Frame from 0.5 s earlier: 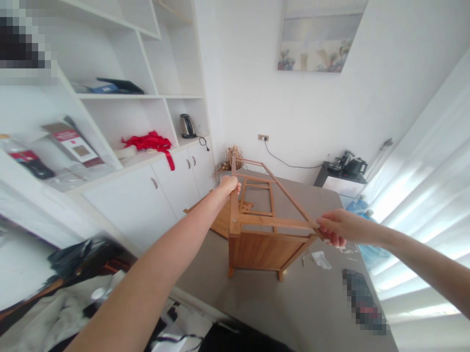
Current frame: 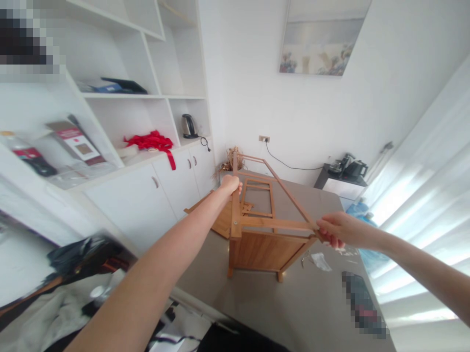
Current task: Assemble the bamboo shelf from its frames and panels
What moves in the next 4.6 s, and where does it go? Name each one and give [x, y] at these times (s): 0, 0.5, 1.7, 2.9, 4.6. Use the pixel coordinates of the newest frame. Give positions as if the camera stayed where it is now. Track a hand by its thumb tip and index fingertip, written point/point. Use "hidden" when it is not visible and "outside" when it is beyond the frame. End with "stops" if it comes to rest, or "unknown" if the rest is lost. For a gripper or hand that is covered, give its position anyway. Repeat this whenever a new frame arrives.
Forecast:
right hand: [315, 223]/[325, 240] [316, 226]/[326, 243] [321, 230]/[328, 241] [314, 231]/[329, 245] [326, 233]/[325, 238]

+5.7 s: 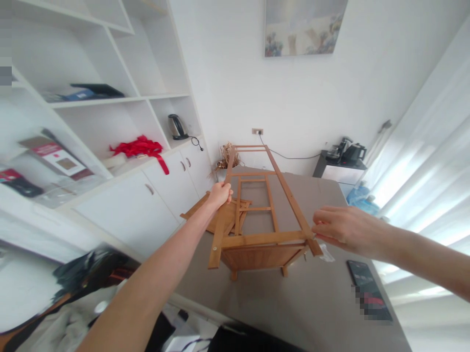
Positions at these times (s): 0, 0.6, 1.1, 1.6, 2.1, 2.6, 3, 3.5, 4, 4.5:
small metal hex key: [314, 235] [317, 229] [310, 239] [316, 225] [320, 234] [321, 251] [322, 252] [310, 223] [313, 220] [319, 233]
right hand: [319, 235]/[322, 239] [320, 227]/[327, 239] [322, 238]/[330, 246] [320, 231]/[332, 239] [320, 234]/[328, 243] [310, 233]/[312, 241] [326, 240]/[320, 247] [324, 233]/[333, 244] [326, 236]/[321, 239] [322, 234]/[331, 244]

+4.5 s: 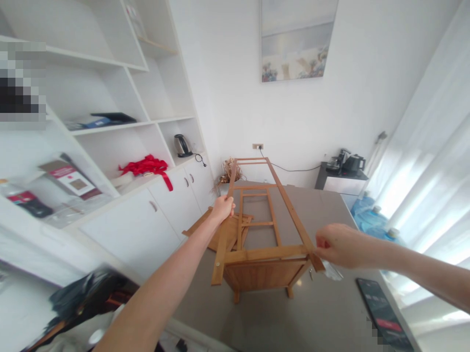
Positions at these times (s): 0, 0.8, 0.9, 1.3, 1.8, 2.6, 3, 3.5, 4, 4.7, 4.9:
small metal hex key: [316, 248] [310, 259] [304, 248] [307, 236] [313, 245] [315, 252] [303, 248] [309, 236] [314, 245] [314, 248] [313, 250]
right hand: [319, 249]/[329, 259] [319, 253]/[326, 261] [318, 248]/[324, 256] [315, 243]/[327, 254] [318, 253]/[325, 254] [325, 252]/[319, 256] [315, 249]/[324, 258] [317, 249]/[321, 250] [318, 252]/[328, 255] [323, 256]/[322, 260] [321, 259]/[326, 263]

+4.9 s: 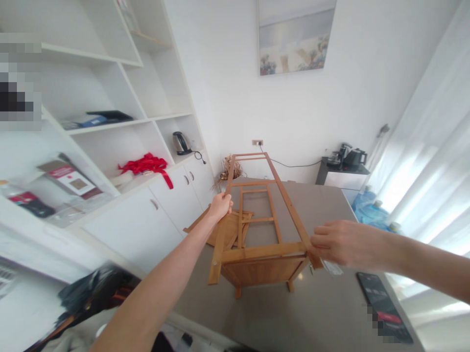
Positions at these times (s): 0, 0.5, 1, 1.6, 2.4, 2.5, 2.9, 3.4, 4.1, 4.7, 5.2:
small metal hex key: [311, 247] [302, 250] [311, 234] [313, 239] [316, 240] [316, 240] [317, 243] [318, 245] [318, 247] [310, 230] [229, 241]
right hand: [320, 256]/[325, 260] [310, 249]/[320, 255] [311, 231]/[326, 251] [318, 246]/[320, 246] [320, 245]/[330, 250] [320, 244]/[329, 249] [320, 245]/[331, 253] [321, 245]/[330, 254] [321, 244]/[332, 256] [314, 233]/[330, 244] [235, 244]/[244, 253]

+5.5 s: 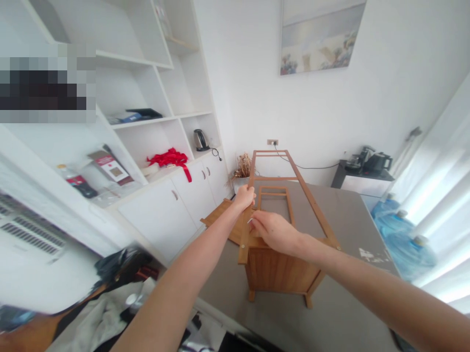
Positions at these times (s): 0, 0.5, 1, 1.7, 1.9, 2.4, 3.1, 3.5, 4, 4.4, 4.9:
partly assembled bamboo shelf frame: [283, 225] [278, 228] [275, 226] [268, 219] [266, 216] [275, 204] [272, 202] stops
small metal hex key: [250, 221] hidden hidden hidden hidden [261, 170] [261, 166] [259, 169] [258, 173] [256, 176] [256, 177]
left hand: [254, 190]/[255, 192] [254, 188]/[256, 190] [259, 185]/[258, 186] [244, 216]/[255, 216] [254, 211]/[259, 208] [260, 178]/[266, 181] [260, 173]/[265, 173] [258, 179]/[263, 179] [256, 183]/[262, 182] stops
right hand: [256, 220]/[255, 228] [253, 241]/[245, 231] [249, 233]/[243, 225] [253, 219]/[244, 211] [257, 209]/[247, 201] [263, 176]/[255, 170] [260, 170]/[251, 162] [258, 174]/[251, 167] unknown

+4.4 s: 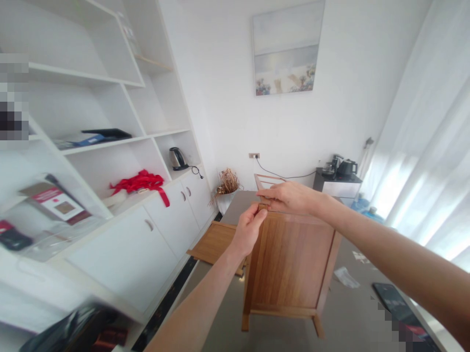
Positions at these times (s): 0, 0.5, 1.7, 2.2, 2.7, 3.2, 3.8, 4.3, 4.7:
partly assembled bamboo shelf frame: [286, 232] [285, 232] [262, 240] stops
small metal hex key: [264, 201] [265, 204] [240, 229] [241, 230] [232, 242] stops
left hand: [267, 212]/[272, 212] [267, 213]/[272, 211] [239, 240]/[246, 235] [237, 241]/[243, 242] unknown
right hand: [268, 207]/[258, 198] [267, 209]/[258, 203] [244, 234]/[243, 236] [244, 231]/[242, 237] [235, 238]/[235, 246] [233, 242]/[237, 247] [234, 242]/[239, 246] [233, 243]/[240, 248] [236, 246]/[238, 247]

